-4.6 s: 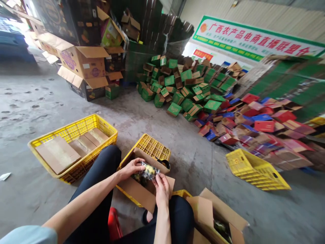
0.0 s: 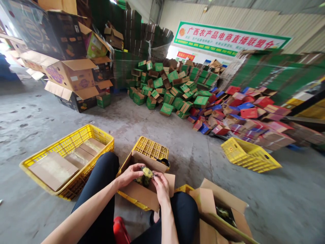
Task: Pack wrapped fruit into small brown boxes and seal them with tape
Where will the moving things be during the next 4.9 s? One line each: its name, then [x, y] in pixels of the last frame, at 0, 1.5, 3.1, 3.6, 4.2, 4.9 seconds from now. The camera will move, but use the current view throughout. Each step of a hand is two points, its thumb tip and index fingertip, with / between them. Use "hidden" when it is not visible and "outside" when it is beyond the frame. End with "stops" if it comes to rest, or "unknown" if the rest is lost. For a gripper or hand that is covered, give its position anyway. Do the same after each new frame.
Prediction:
left hand: [143, 172]/[145, 166] [142, 167]/[143, 172] [139, 165]/[140, 164] [143, 169]/[145, 171] [141, 166]/[143, 166] [138, 162]/[142, 167]
right hand: [154, 175]/[154, 174] [154, 172]/[153, 167] [146, 175]/[146, 181] [156, 172]/[152, 176] [149, 174]/[148, 171] [152, 177]/[150, 175]

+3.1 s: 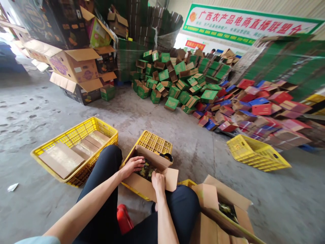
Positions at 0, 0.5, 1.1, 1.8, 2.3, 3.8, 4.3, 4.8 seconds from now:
plastic-wrapped yellow-green fruit: hidden [148, 172] [147, 168] [149, 166] [150, 167] [149, 169] [160, 172] [158, 174]
left hand: [143, 159]/[144, 158] [147, 164]/[149, 165] [145, 160]/[147, 161] [143, 156]/[145, 161] [145, 163]/[145, 161] [146, 172]/[147, 155] [142, 163]/[142, 156] [141, 163]/[141, 156]
right hand: [150, 169]/[150, 175] [161, 167]/[156, 171] [154, 169]/[151, 165] [156, 172]/[154, 169] [159, 167]/[158, 163] [153, 170]/[153, 167] [155, 172]/[155, 170] [158, 177]/[156, 178]

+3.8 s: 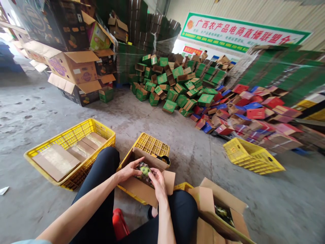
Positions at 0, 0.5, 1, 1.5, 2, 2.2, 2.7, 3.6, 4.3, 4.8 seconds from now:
plastic-wrapped yellow-green fruit: [145, 171] [157, 174] [154, 176] hidden hidden hidden hidden hidden hidden hidden
left hand: [142, 174]/[144, 157] [139, 164]/[139, 157] [138, 165]/[138, 158] [138, 164]/[138, 158] [138, 163]/[138, 158] [139, 161]/[139, 159] [144, 173]/[148, 168] [143, 167]/[146, 168] [143, 170]/[144, 159] [142, 167]/[142, 157]
right hand: [149, 172]/[150, 169] [152, 175]/[152, 172] [155, 180]/[152, 180] [144, 175]/[141, 176] unknown

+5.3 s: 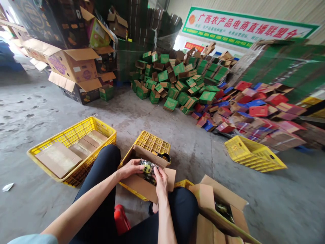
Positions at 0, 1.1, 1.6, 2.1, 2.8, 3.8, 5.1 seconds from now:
plastic-wrapped yellow-green fruit: hidden hidden hidden hidden hidden [144, 159] [151, 170]
left hand: [144, 167]/[147, 163] [143, 163]/[143, 158] [144, 169]/[146, 157] [144, 168]/[146, 165] [140, 158]/[140, 156] [137, 153]/[139, 157] [141, 156]/[145, 161]
right hand: [155, 167]/[152, 164] [153, 172]/[152, 165] [154, 168]/[154, 165] [149, 171]/[151, 162] [153, 176]/[148, 176] [147, 164]/[144, 160] [159, 168]/[157, 168]

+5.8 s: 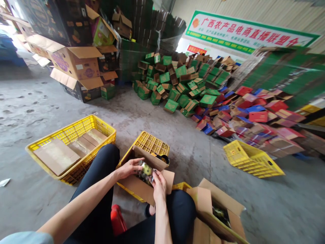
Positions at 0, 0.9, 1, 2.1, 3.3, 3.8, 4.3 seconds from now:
plastic-wrapped yellow-green fruit: [147, 170] [146, 169] [146, 167] [148, 170] [133, 161] hidden hidden
left hand: [142, 168]/[145, 159] [142, 163]/[144, 162] [142, 165]/[144, 160] [142, 163]/[145, 162] [134, 168]/[135, 167] [135, 172]/[137, 169] [141, 168]/[142, 166]
right hand: [153, 171]/[153, 169] [154, 171]/[153, 168] [156, 170]/[154, 165] [154, 173]/[156, 173] [146, 174]/[145, 176] [147, 177]/[146, 173] [139, 176]/[144, 165]

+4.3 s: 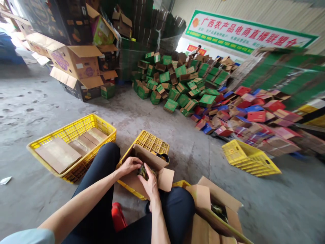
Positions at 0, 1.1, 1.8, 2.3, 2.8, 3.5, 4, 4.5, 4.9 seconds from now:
plastic-wrapped yellow-green fruit: [143, 171] [147, 166] [148, 168] [142, 163] [145, 165] [147, 169] [146, 167] stops
left hand: [142, 166]/[142, 164] [142, 157]/[142, 161] [141, 157]/[143, 158] [141, 157]/[141, 159] [141, 158]/[143, 158] [143, 162]/[144, 162] [143, 166]/[146, 161] [143, 162]/[144, 158] [143, 164]/[146, 158]
right hand: [140, 174]/[145, 163] [156, 167]/[155, 169] [157, 166]/[154, 166] [148, 170]/[146, 167] [151, 169]/[151, 167] [155, 168]/[155, 168] [152, 169]/[152, 163] [151, 173]/[149, 169] [150, 169]/[151, 164]

